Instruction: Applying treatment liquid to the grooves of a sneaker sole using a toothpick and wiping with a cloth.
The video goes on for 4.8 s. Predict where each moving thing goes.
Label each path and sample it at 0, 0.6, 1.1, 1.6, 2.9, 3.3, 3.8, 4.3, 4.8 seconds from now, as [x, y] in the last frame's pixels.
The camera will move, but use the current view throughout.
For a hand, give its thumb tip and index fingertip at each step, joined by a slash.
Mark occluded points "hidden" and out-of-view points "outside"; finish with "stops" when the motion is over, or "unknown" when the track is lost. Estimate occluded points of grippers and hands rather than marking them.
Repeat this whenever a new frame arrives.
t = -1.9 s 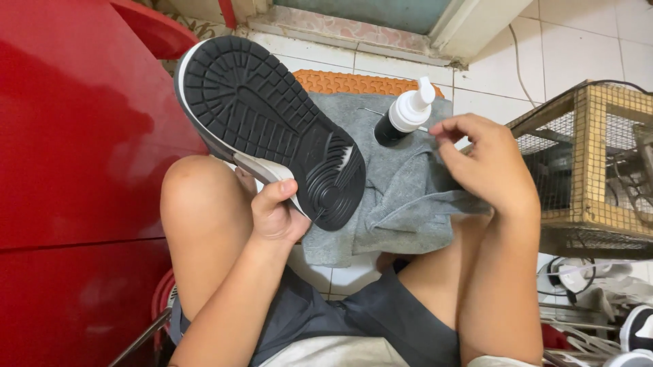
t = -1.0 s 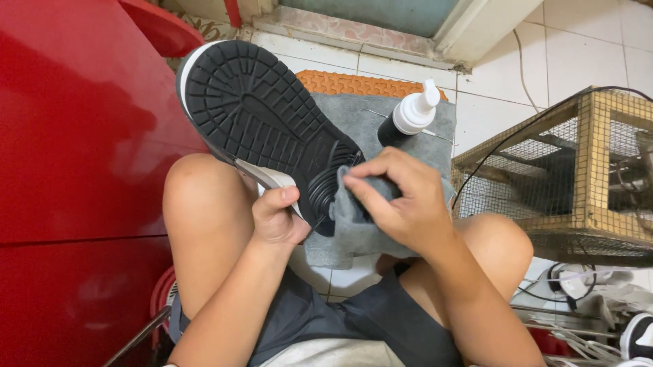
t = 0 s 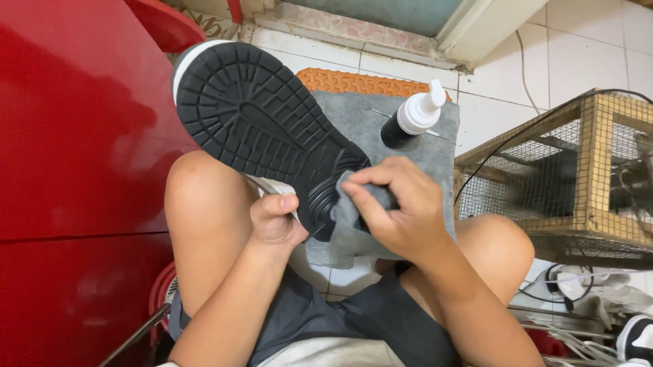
black and white sneaker: [273, 141] [247, 134] [259, 143] [275, 141] [284, 143] stops
grey wiping cloth: [362, 206] [340, 220] [375, 205] [382, 211] [386, 214] [384, 218] [389, 219] [392, 218] [384, 222]
left hand: [296, 200]/[318, 154] [270, 195]/[293, 146] [286, 204]/[300, 151] [308, 214]/[305, 161] [327, 218]/[317, 165] [330, 217]/[321, 160] [326, 219]/[319, 167] [325, 215]/[316, 166] [329, 219]/[319, 163]
right hand: [345, 181]/[351, 177] [305, 248]/[333, 178] [363, 170]/[380, 162] [370, 169]/[365, 164] [371, 172]/[396, 173] [372, 175]/[401, 176] [375, 175]/[401, 175] [377, 167]/[402, 174] [367, 178]/[397, 192]

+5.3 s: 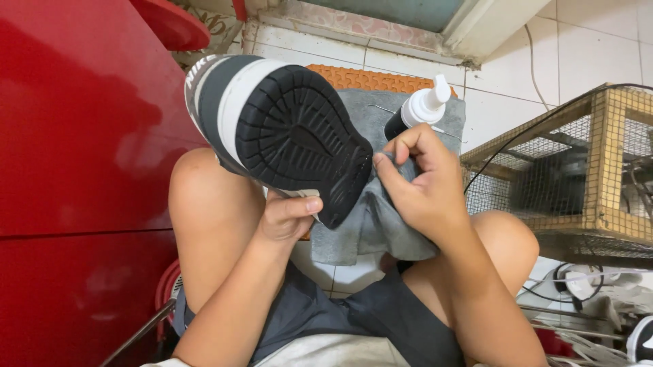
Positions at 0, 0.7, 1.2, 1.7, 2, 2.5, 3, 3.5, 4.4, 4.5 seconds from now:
black and white sneaker: [284, 136] [281, 132] [282, 128] [286, 131] [285, 130] [286, 128] [287, 133] [287, 135] [237, 139] [236, 138]
grey wiping cloth: [396, 212] [390, 213] [387, 209] [382, 214] [381, 213] [388, 212] [389, 212] [385, 215] [399, 217] [396, 215]
left hand: [321, 208]/[314, 160] [317, 205]/[311, 153] [318, 200]/[312, 144] [324, 206]/[316, 153] [326, 206]/[317, 150] [326, 203]/[318, 144] [326, 210]/[319, 164] [330, 212]/[324, 166] [267, 208]/[281, 151] [263, 204]/[278, 150]
right hand: [383, 155]/[405, 162] [378, 156]/[399, 169] [372, 162]/[394, 177] [366, 171]/[396, 188] [365, 170]/[395, 187] [375, 158]/[399, 172] [378, 158]/[403, 175] [374, 165]/[404, 184] [389, 170]/[403, 161] [379, 176]/[393, 159]

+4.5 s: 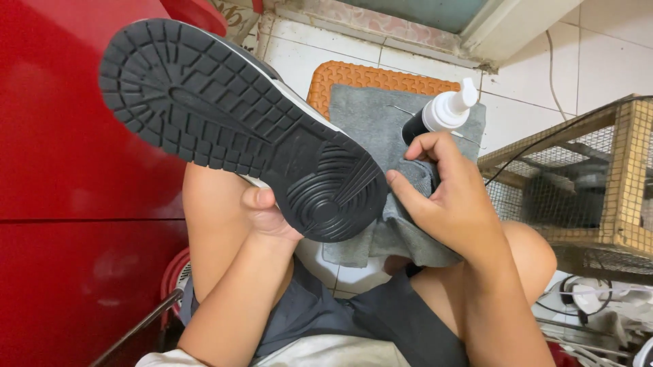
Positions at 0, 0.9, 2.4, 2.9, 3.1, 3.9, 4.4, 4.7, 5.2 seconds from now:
black and white sneaker: [253, 129] [264, 121] [303, 116] [305, 117] [306, 114] [307, 118] [308, 120] [289, 127] [306, 142]
grey wiping cloth: [410, 216] [381, 214] [365, 204] [375, 201] [379, 199] [390, 200] [413, 196] [426, 212] [407, 261]
left hand: [276, 197]/[294, 144] [262, 171]/[298, 139] [322, 175]/[332, 140] [332, 175]/[335, 139] [331, 175]/[334, 140] [331, 178]/[340, 146] [321, 176]/[339, 144] [276, 172]/[312, 148] [303, 202]/[336, 160]
right hand: [395, 176]/[411, 160] [384, 180]/[391, 153] [374, 174]/[369, 169] [380, 171]/[377, 169] [372, 180]/[382, 173] [371, 179]/[391, 180] [383, 164]/[403, 174] [400, 158]/[410, 152] [370, 182]/[376, 176]

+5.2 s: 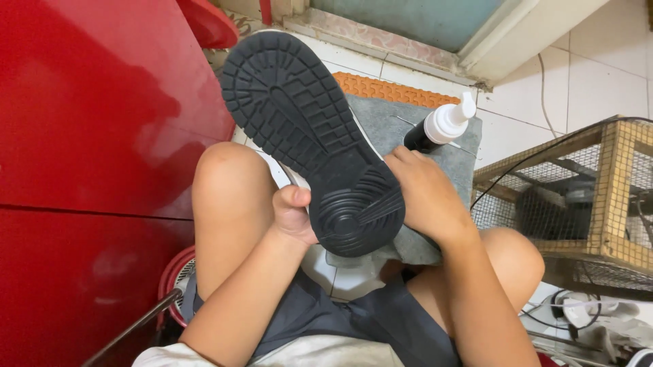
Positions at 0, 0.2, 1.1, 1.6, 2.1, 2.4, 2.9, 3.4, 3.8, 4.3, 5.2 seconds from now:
black and white sneaker: [314, 145] [329, 152] [353, 159] [355, 160] [358, 160] [360, 157] [355, 147] [326, 89] [358, 45] [385, 31] [367, 31]
grey wiping cloth: [416, 243] [415, 250] [410, 264] stops
left hand: [309, 201]/[342, 164] [320, 208]/[353, 167] [341, 217]/[364, 171] [345, 217]/[367, 171] [348, 217]/[369, 171] [347, 213]/[369, 169] [352, 189]/[360, 154] [310, 137]/[330, 127] [299, 83]/[368, 75] [339, 57]/[399, 49] [318, 63]/[377, 51]
right hand: [374, 185]/[379, 180] [376, 185]/[379, 179] [374, 183]/[374, 164] [373, 181]/[376, 157] [374, 180]/[376, 151] [375, 176]/[375, 154] [378, 175]/[377, 169] [378, 181]/[382, 170] [394, 165]/[404, 158] [375, 172]/[449, 113] [376, 167]/[429, 119]

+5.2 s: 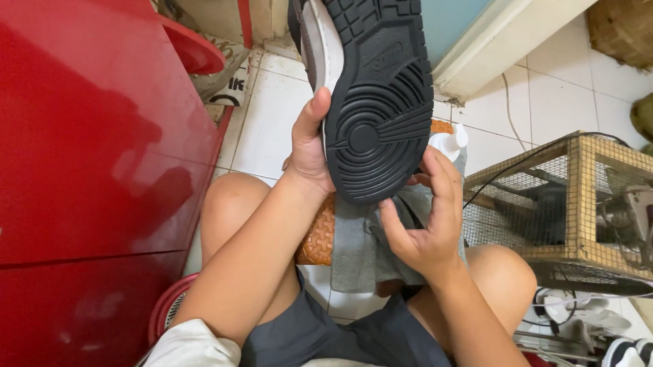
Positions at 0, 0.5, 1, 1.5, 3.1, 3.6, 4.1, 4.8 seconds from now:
black and white sneaker: [369, 71] [370, 76] [399, 103] [422, 123] [615, 155] [631, 184] [417, 103] [348, 111]
left hand: [324, 100]/[379, 88] [324, 96]/[379, 80] [355, 130]/[407, 113] [369, 157]/[424, 141] [559, 116]/outside [553, 152]/outside [367, 118]/[428, 129] [319, 131]/[359, 132]
right hand: [383, 195]/[433, 151] [428, 175]/[438, 174] [500, 193]/[478, 206] [560, 163]/[576, 157] [630, 256]/outside unknown

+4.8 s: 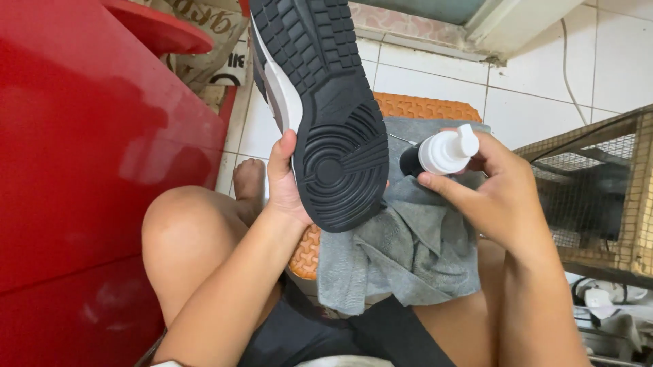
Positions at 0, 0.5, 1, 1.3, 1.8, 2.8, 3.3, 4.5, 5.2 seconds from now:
black and white sneaker: [324, 105] [318, 115] [312, 143] [329, 150] [332, 140] [314, 137] [311, 127] [304, 128] [290, 120]
black bottle with white pump: [439, 154] [492, 179] [424, 226] [408, 235] [436, 202] [403, 214] [404, 209] [394, 202] [388, 205]
left hand: [289, 133]/[341, 129] [295, 147]/[335, 137] [282, 161]/[329, 163] [295, 168]/[340, 162] [282, 155]/[329, 160] [259, 162]/[308, 165] [271, 158]/[318, 148] [262, 177]/[309, 149] [242, 154]/[297, 133]
right hand: [426, 176]/[441, 145] [496, 203]/[488, 136] [436, 214]/[403, 206] [395, 231]/[409, 204] [462, 220]/[435, 165] [422, 223]/[389, 189] [427, 219]/[392, 182] [402, 204]/[376, 175] [395, 208]/[375, 178]

